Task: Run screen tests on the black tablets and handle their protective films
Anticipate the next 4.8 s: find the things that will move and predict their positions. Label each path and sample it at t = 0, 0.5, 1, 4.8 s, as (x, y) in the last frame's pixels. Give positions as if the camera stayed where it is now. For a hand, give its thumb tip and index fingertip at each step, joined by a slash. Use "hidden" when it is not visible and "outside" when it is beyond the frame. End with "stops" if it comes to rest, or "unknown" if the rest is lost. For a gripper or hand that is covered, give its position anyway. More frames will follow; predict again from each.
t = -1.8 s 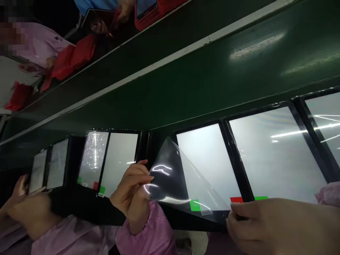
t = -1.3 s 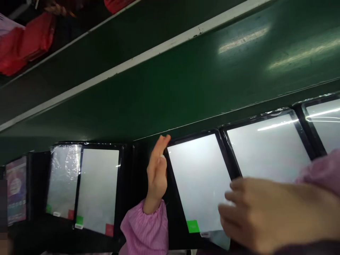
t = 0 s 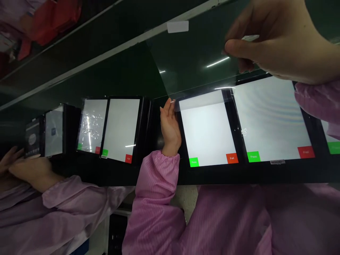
clear protective film: (194, 62) (209, 129) (236, 136) (236, 136)
left hand: (156, 107)/(171, 98) (161, 137)/(176, 127) (183, 154)/(170, 140) (241, 169)/(246, 157)
right hand: (223, 48)/(227, 50) (246, 150)/(230, 148) outside/(336, 151) outside

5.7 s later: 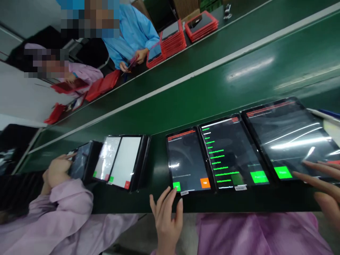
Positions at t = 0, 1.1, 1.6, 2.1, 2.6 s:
left hand: (176, 199)/(177, 191) (217, 136)/(220, 133) (167, 145)/(169, 139) (167, 147)/(172, 140) (168, 146)/(173, 140)
right hand: (311, 187)/(301, 172) (259, 121)/(253, 116) (261, 126)/(252, 118) (213, 137)/(209, 131) (211, 136)/(209, 131)

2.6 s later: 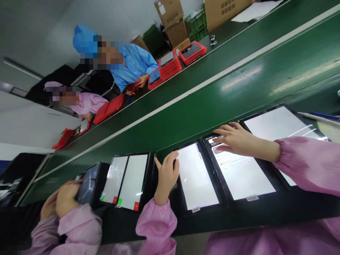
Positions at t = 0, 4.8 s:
black tablet: (133, 182) (201, 179)
right hand: (215, 146)/(212, 141) (214, 153)/(214, 165)

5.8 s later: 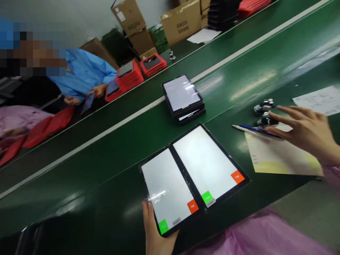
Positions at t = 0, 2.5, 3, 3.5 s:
clear protective film: (207, 164) (191, 165) (193, 171) (195, 177)
left hand: (171, 218)/(142, 204) (160, 163)/(168, 162) unknown

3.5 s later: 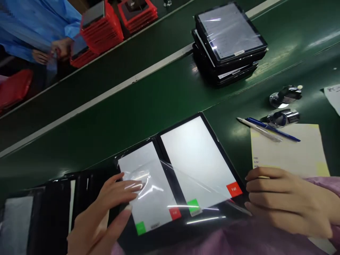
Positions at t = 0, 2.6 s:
clear protective film: (183, 195) (197, 162)
left hand: (124, 205)/(135, 199) (161, 155)/(165, 132)
right hand: (258, 209)/(249, 214) (205, 158)/(211, 168)

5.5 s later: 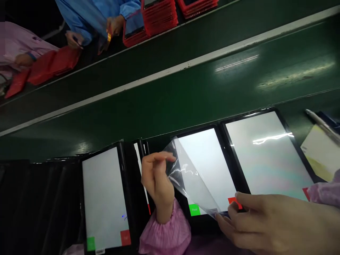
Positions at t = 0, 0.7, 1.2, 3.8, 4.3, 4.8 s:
clear protective film: (190, 177) (189, 107) (193, 109) (190, 139) (196, 134) (205, 169)
left hand: (163, 157)/(168, 156) (155, 150)/(167, 134) (152, 149)/(162, 129) (206, 217)/(176, 189) (197, 208)/(187, 177) (181, 210)/(172, 180)

